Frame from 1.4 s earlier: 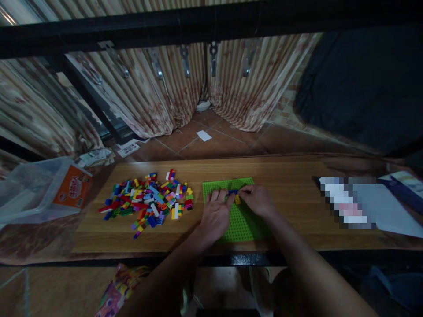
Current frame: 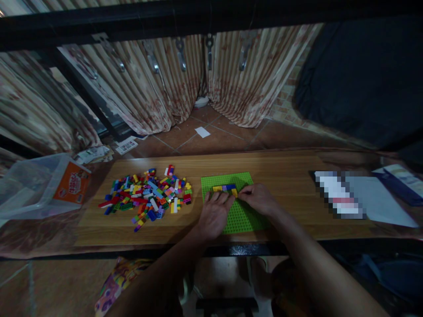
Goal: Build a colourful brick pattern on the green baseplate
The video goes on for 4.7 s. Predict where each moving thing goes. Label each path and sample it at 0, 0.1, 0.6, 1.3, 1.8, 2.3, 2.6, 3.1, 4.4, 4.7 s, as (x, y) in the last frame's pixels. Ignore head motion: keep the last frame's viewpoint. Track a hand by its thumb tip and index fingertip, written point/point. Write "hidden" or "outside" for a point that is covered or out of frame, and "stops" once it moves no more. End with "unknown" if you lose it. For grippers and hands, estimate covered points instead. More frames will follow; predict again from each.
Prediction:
dark blue brick: (151, 215) (151, 215) (151, 215) (151, 215) (151, 215) (151, 219) (159, 211) (219, 196) stops
left hand: (225, 207)/(234, 199) (225, 207)/(234, 200) (229, 209)/(235, 202) (200, 186)/(197, 195) (84, 169)/(91, 184) (72, 174)/(78, 186) (88, 168)/(97, 179) (202, 194)/(207, 195) (210, 199)/(214, 190) (210, 198)/(213, 188)
right hand: (239, 195)/(237, 198) (239, 195)/(236, 198) (239, 196)/(239, 200) (224, 198)/(227, 198) (159, 244)/(154, 245) (149, 224)/(149, 213) (160, 216)/(158, 204) (220, 199)/(220, 198) (220, 200)/(220, 201) (223, 198)/(221, 199)

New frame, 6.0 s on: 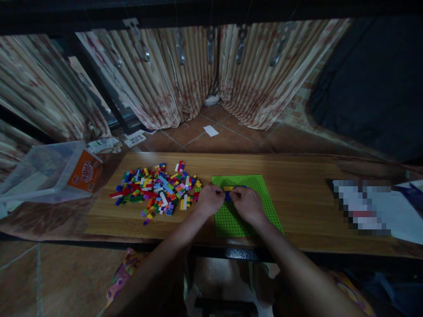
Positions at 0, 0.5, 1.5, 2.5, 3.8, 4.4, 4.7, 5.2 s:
dark green brick: hidden hidden hidden hidden hidden (137, 203) (135, 208) (231, 209)
left hand: (222, 193)/(225, 198) (221, 195)/(226, 198) (222, 200)/(224, 206) (222, 201)/(225, 207) (63, 161)/(73, 164) (49, 167)/(59, 171) (59, 163)/(63, 169) (185, 167)/(188, 171)
right hand: (232, 192)/(228, 196) (232, 193)/(227, 197) (233, 198)/(229, 202) (233, 198)/(229, 204) (198, 224)/(196, 221) (136, 207)/(135, 204) (136, 213)/(130, 205) (233, 212)/(230, 205)

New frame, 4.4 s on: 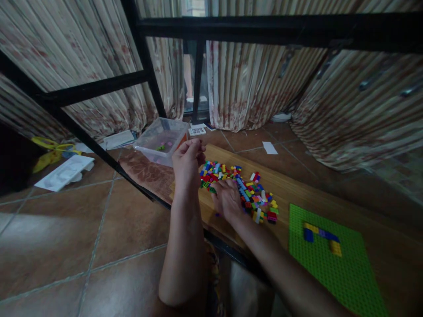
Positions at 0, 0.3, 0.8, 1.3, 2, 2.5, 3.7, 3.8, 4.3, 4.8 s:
dark green brick: (213, 189) (225, 196) (317, 249) (313, 241) stops
left hand: (200, 139)/(200, 144) (207, 138)/(206, 144) (294, 184)/(292, 187) (304, 234)/(307, 241) (305, 239)/(306, 244) (305, 237)/(305, 242) (300, 236)/(304, 242) (299, 235)/(303, 242) (303, 240)/(302, 245) (303, 246)/(303, 249)
right hand: (212, 193)/(210, 189) (226, 201)/(219, 191) (321, 254)/(313, 243) (317, 245)/(312, 236) (319, 249)/(310, 248) (323, 246)/(312, 247) (317, 242)/(307, 243) (316, 242)/(306, 243) (322, 247)/(311, 247) (319, 251)/(308, 251)

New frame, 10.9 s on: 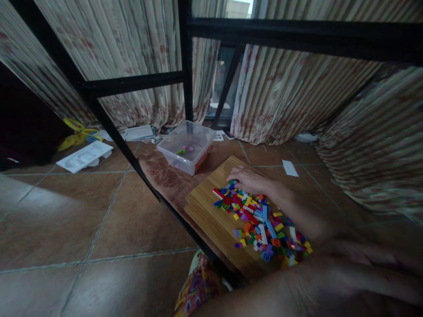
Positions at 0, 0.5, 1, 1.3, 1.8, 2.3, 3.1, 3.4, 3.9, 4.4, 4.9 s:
handful of blue, yellow and green bricks: (234, 183) (242, 186) (295, 222) (357, 264) (349, 265) (341, 276) (309, 265) (325, 277) (323, 256) (313, 254) (320, 260)
right hand: (236, 185)/(226, 184) (244, 190)/(239, 189) unknown

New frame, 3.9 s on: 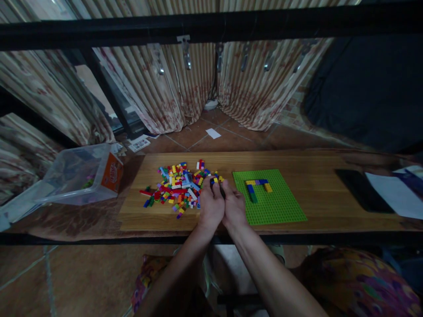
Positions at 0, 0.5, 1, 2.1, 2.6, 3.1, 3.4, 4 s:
handful of blue, yellow and green bricks: (216, 183) (211, 186) (212, 187) (216, 184) (211, 181) (216, 184) (208, 184) (205, 183)
left hand: (216, 183)/(217, 177) (203, 175)/(205, 175) (197, 176)/(198, 175) (213, 174)/(213, 182) (212, 172)/(210, 182) (202, 170)/(205, 178) (199, 174)/(204, 178) (199, 178)/(201, 177)
right hand: (224, 181)/(218, 185) (226, 179)/(218, 184) (216, 185)/(217, 189) (220, 177)/(221, 185) (209, 169)/(213, 178) (221, 171)/(215, 177) (201, 181)/(203, 180) (201, 183)/(198, 178)

